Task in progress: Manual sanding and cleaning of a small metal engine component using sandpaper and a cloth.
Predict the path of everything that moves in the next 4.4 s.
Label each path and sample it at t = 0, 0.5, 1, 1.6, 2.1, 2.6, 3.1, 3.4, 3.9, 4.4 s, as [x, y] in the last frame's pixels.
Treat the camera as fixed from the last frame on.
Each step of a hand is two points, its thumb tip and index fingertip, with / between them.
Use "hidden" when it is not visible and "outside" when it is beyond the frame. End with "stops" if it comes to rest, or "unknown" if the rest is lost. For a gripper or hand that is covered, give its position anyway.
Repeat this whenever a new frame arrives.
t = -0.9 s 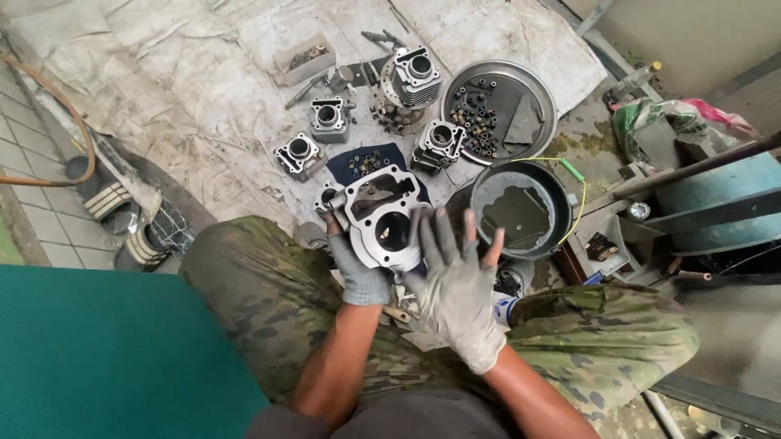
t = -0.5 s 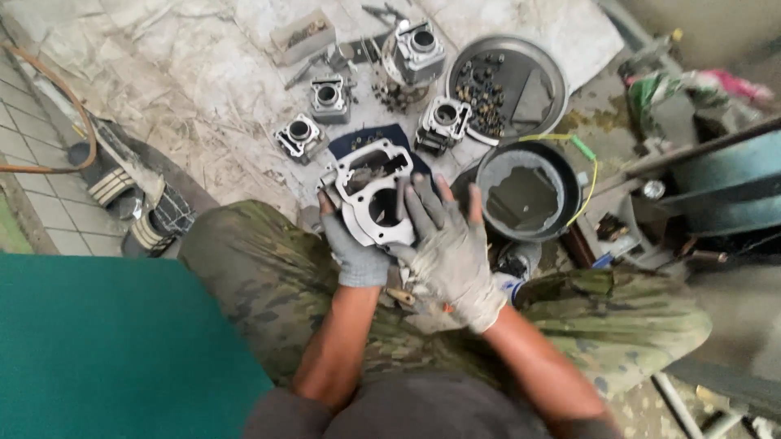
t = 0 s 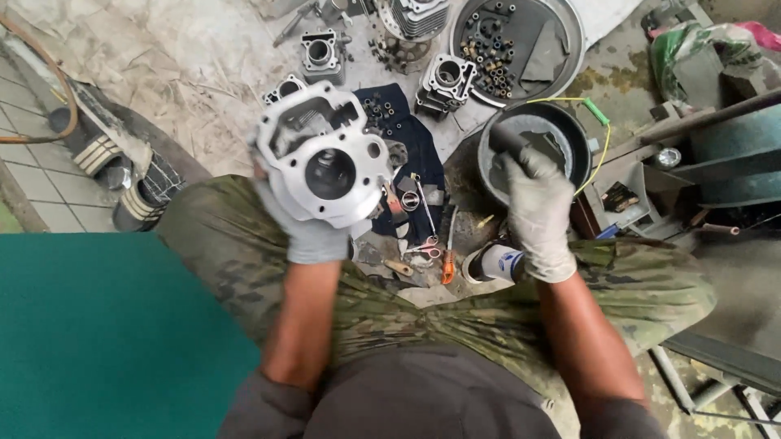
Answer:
silver engine cylinder block: [322, 156] [374, 166] [447, 143] [486, 115] [478, 95] [440, 54] [479, 59] [496, 61] [465, 67] [473, 77]
folded dark sandpaper: [508, 139] [481, 106] [479, 78] [536, 65] [516, 70] [492, 35] [532, 57] [548, 55] [506, 66] [526, 56]
left hand: [267, 166]/[295, 150] [305, 156]/[333, 144] [402, 136]/[395, 100] [500, 152]/[472, 50] [471, 97]/[483, 39] [424, 64]/[432, 9] [462, 62]/[478, 12] [471, 51]/outside [448, 77]/[469, 33] [453, 54]/[456, 19]
right hand: [499, 164]/[501, 156] [479, 126]/[468, 105] [478, 77]/[468, 67] [538, 67]/[525, 60] [525, 86]/[516, 67] [452, 91]/[470, 36] [527, 67]/[537, 33] [546, 78]/[537, 85] [500, 81]/[502, 46] [531, 80]/[521, 56]

